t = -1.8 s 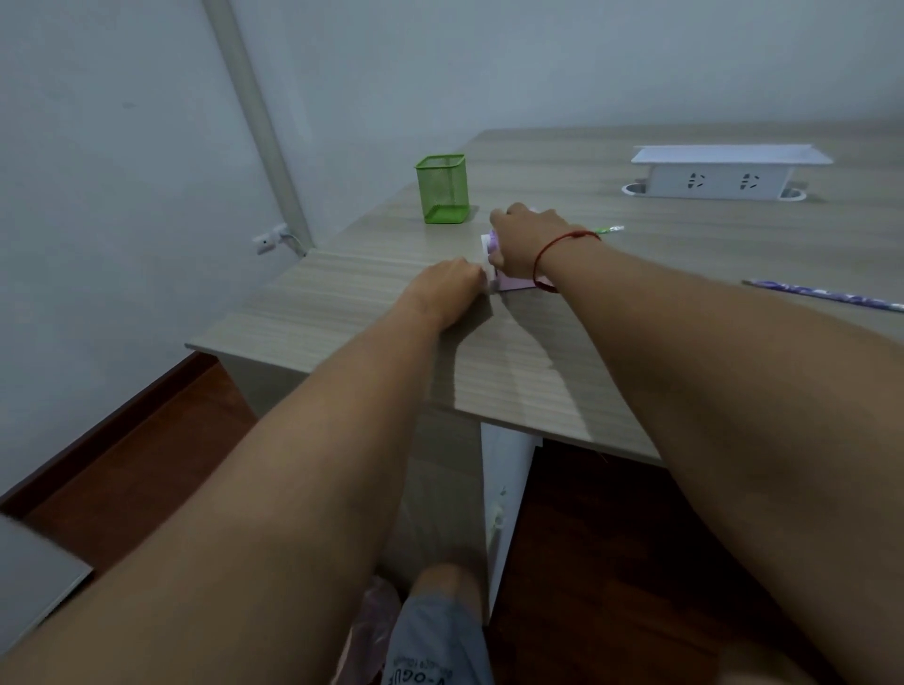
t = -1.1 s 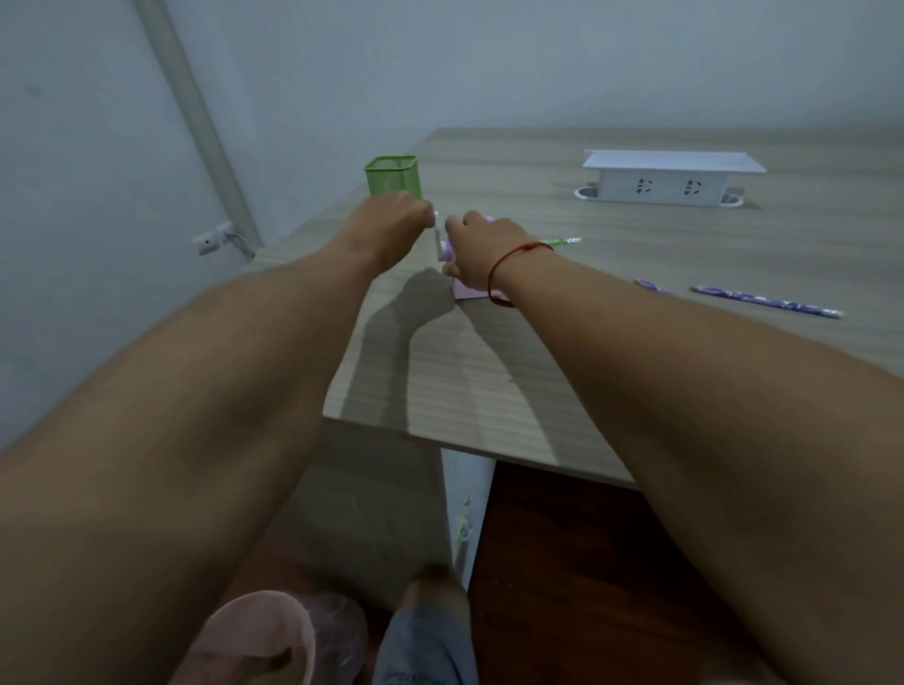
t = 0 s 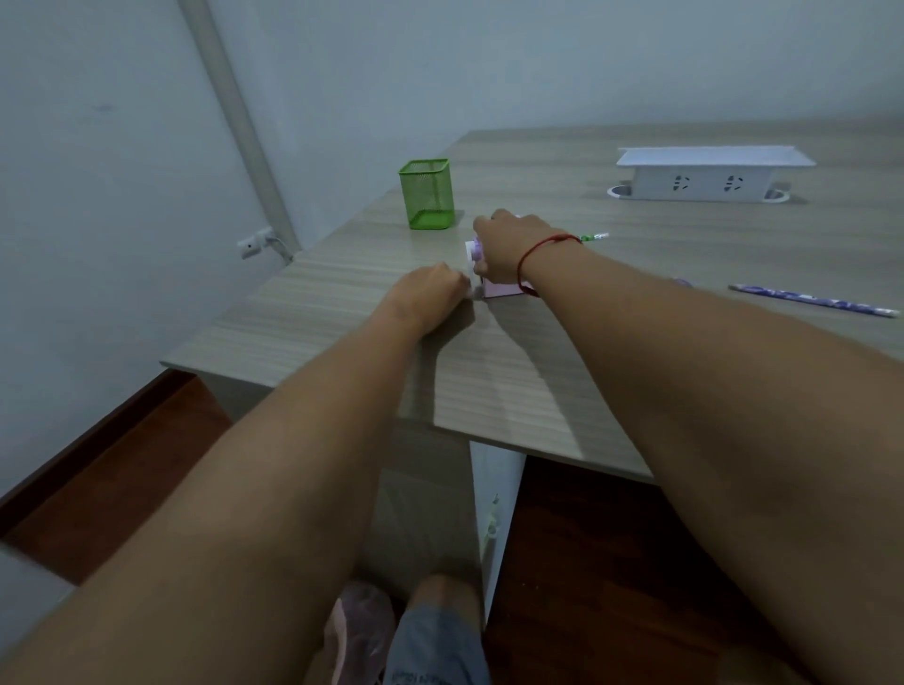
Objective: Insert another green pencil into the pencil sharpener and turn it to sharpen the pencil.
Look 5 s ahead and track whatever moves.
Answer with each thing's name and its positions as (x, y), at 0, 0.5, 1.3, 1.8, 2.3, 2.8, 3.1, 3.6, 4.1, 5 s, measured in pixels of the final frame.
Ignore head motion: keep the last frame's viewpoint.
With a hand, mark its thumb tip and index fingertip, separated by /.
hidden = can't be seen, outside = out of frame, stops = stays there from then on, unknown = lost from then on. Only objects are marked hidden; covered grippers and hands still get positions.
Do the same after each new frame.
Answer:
pink hand-crank pencil sharpener: (493, 274) (493, 274) (493, 272) (499, 273) (494, 272) (494, 269) (495, 270) (492, 271) (504, 258) (504, 271)
green patterned pencil: (589, 237) (589, 237) (589, 237) (589, 237) (589, 237) (589, 237) (589, 237) (589, 237) (569, 244) (530, 256)
left hand: (459, 290)/(453, 293) (451, 236)/(453, 236) (456, 235)/(455, 238) (459, 257)/(455, 266) (460, 283)/(454, 286) (447, 216)/(457, 212) (459, 248)/(458, 246) (465, 268)/(458, 266) (458, 275)/(457, 278) (494, 232)/(496, 244)
right hand: (483, 251)/(485, 227) (484, 259)/(486, 223) (477, 262)/(487, 225) (479, 264)/(488, 227) (477, 252)/(483, 227) (482, 249)/(485, 216) (479, 267)/(486, 224) (481, 255)/(484, 220) (543, 237)/(539, 236) (545, 249)/(536, 246)

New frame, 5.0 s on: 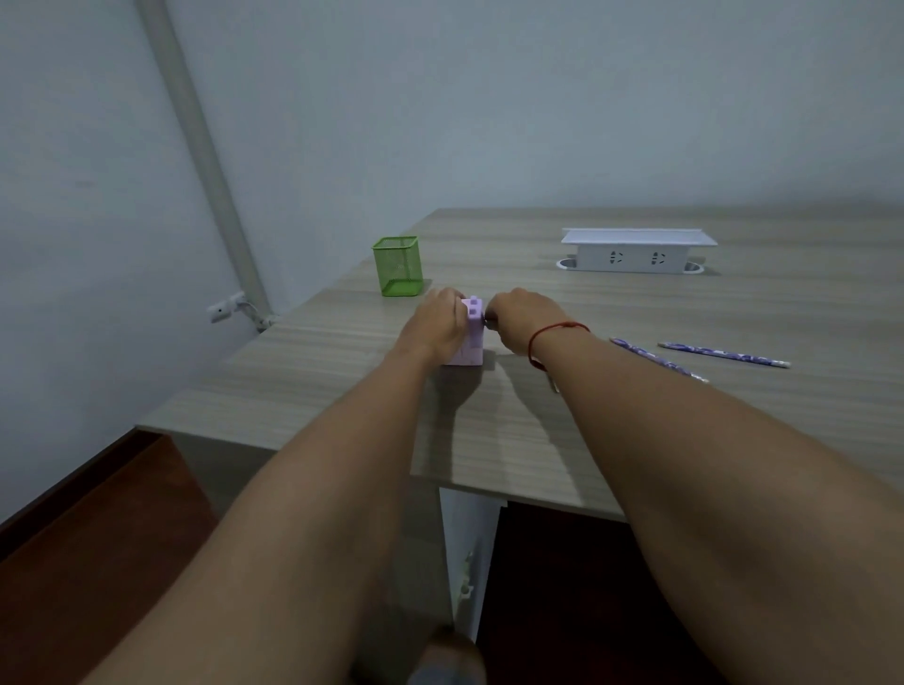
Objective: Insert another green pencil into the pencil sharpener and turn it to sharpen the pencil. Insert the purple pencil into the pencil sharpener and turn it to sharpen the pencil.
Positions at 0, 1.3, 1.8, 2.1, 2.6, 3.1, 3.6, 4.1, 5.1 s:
pink hand-crank pencil sharpener: (466, 333) (491, 341) (489, 341) (492, 339) (499, 336) (477, 342) stops
green patterned pencil: (487, 321) (547, 337) (605, 339) (588, 346) (605, 361) stops
purple patterned pencil: (658, 360) hidden hidden hidden hidden (595, 327) (523, 342) (510, 336) (496, 333)
left hand: (456, 300)/(459, 310) (476, 308)/(482, 310) (474, 304)/(479, 308) (477, 303)/(483, 306) (482, 296)/(490, 305) (462, 302)/(468, 315) stops
right hand: (501, 314)/(493, 312) (573, 328)/(565, 328) (613, 343)/(618, 337) (595, 357)/(600, 336) (633, 331)/(631, 326) (617, 322)/(604, 318) (540, 331)/(530, 330) (520, 327)/(525, 323) (506, 327)/(506, 331)

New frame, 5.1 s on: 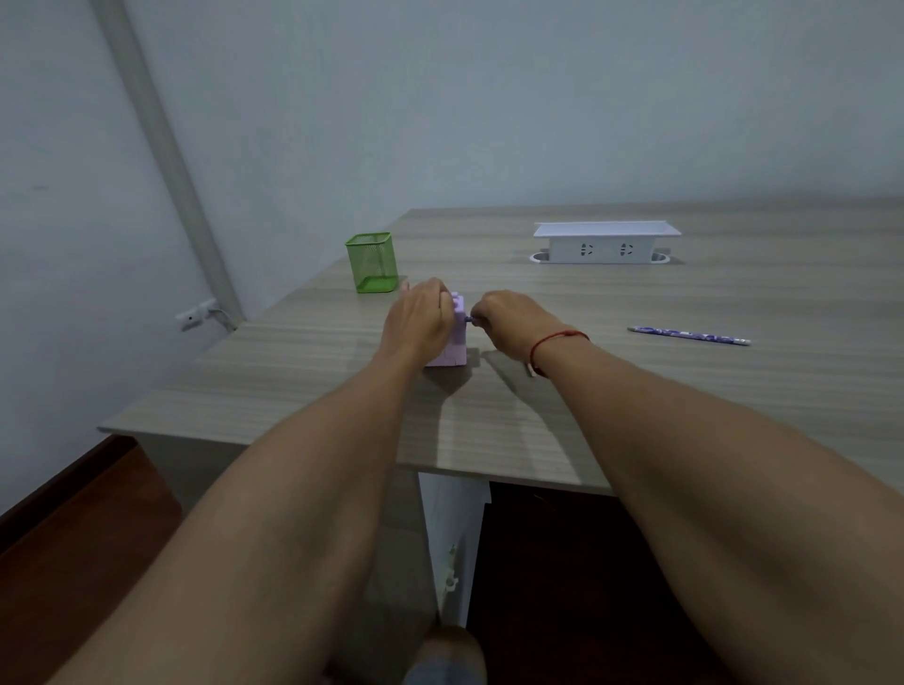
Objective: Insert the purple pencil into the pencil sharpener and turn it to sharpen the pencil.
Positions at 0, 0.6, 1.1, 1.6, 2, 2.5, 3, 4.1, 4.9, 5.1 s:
pink hand-crank pencil sharpener: (452, 333) (437, 339) (435, 340) stops
purple patterned pencil: (470, 319) (491, 313) (510, 308) stops
left hand: (437, 289)/(439, 304) (403, 344)/(402, 339) (401, 352)/(396, 361) (393, 288)/(390, 292) (388, 330)/(387, 332) (405, 353)/(399, 354) (393, 290)/(382, 297) (397, 323)/(388, 327) (395, 291)/(380, 299) (392, 331)/(388, 334)
right hand: (480, 315)/(481, 320) (441, 343)/(422, 301) (405, 329)/(420, 307) (410, 320)/(422, 298) (410, 324)/(424, 305) (406, 326)/(417, 309) (411, 318)/(418, 300) (412, 325)/(416, 308) stops

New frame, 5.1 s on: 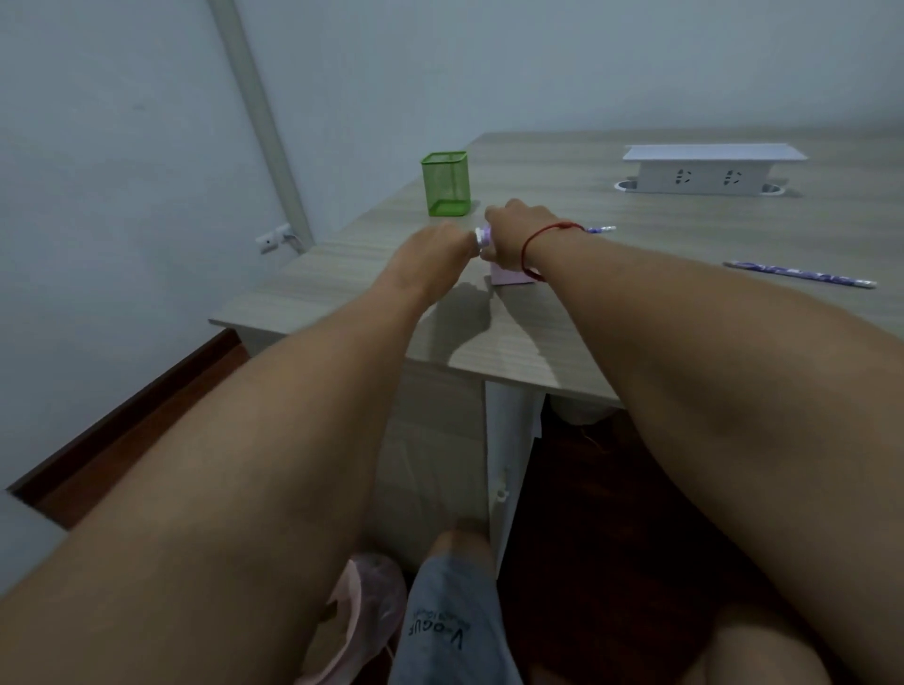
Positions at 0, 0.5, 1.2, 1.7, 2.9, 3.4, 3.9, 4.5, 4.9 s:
left hand: (468, 247)/(463, 252) (469, 274)/(463, 280) (459, 223)/(466, 230) (470, 210)/(468, 214) (477, 266)/(471, 268) (476, 198)/(463, 208) (471, 204)/(456, 216) (478, 242)/(470, 254) (477, 268)/(466, 279)

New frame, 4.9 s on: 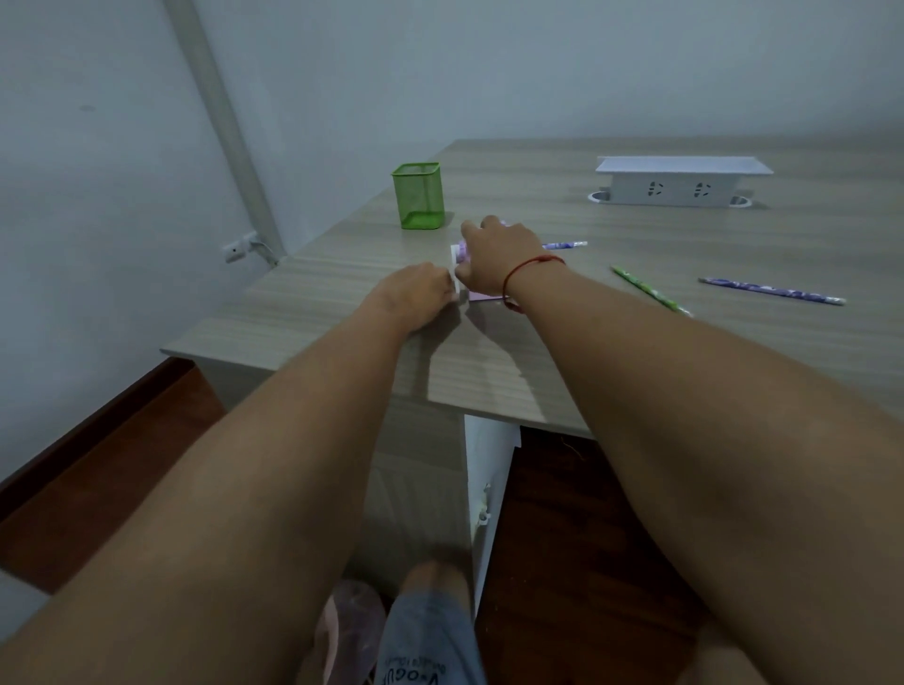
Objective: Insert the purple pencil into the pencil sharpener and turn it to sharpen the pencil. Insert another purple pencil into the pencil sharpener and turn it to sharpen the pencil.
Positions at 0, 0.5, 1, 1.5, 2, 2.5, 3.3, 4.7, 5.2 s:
pink hand-crank pencil sharpener: (476, 277) (478, 273) (478, 276) (478, 275) (480, 275) (483, 270) (482, 272) (524, 269) (529, 270)
purple patterned pencil: (561, 244) (561, 244) (561, 244) (561, 244) (561, 244) (561, 244) (561, 244) (628, 259) (617, 269)
left hand: (453, 288)/(442, 299) (442, 224)/(437, 228) (449, 231)/(437, 238) (446, 281)/(444, 288) (448, 274)/(435, 276) (447, 215)/(447, 218) (445, 273)/(436, 277) (518, 227)/(517, 240) (522, 226)/(524, 239)
right hand: (462, 253)/(472, 227) (467, 248)/(472, 224) (460, 257)/(470, 232) (470, 252)/(472, 231) (466, 254)/(469, 230) (467, 249)/(474, 220) (461, 247)/(474, 226) (655, 258)/(650, 255) (641, 267)/(639, 260)

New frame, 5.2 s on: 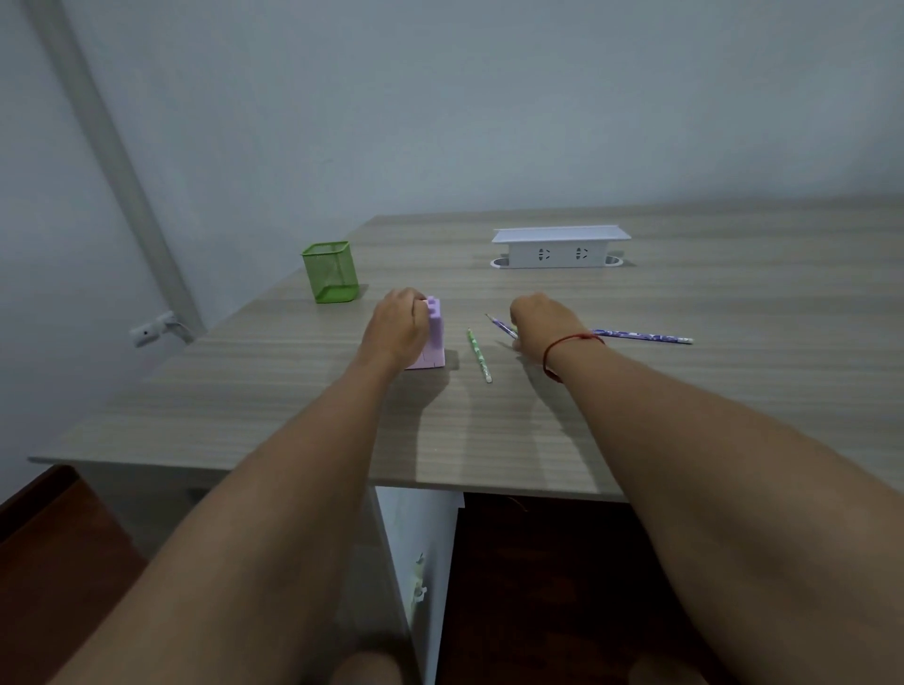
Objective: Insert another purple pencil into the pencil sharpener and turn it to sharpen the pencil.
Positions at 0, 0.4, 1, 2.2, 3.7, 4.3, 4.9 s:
pink hand-crank pencil sharpener: (428, 336) (428, 334) (426, 336) (400, 345) (400, 345) (388, 353) (383, 355)
purple patterned pencil: (506, 329) (513, 351) stops
purple patterned pencil: (641, 336) (641, 336) (546, 319) (446, 329) (427, 329) (471, 322) (471, 322)
left hand: (414, 299)/(422, 309) (410, 298)/(418, 305) (416, 298)/(420, 314) (388, 308)/(397, 330) (388, 303)/(394, 320) (347, 362)/(348, 370) (335, 312)/(343, 315)
right hand: (525, 326)/(524, 320) (543, 320)/(541, 320) (575, 322)/(570, 317) (475, 323)/(463, 323) (445, 321)/(440, 324) (356, 349)/(366, 313) (356, 334)/(368, 312)

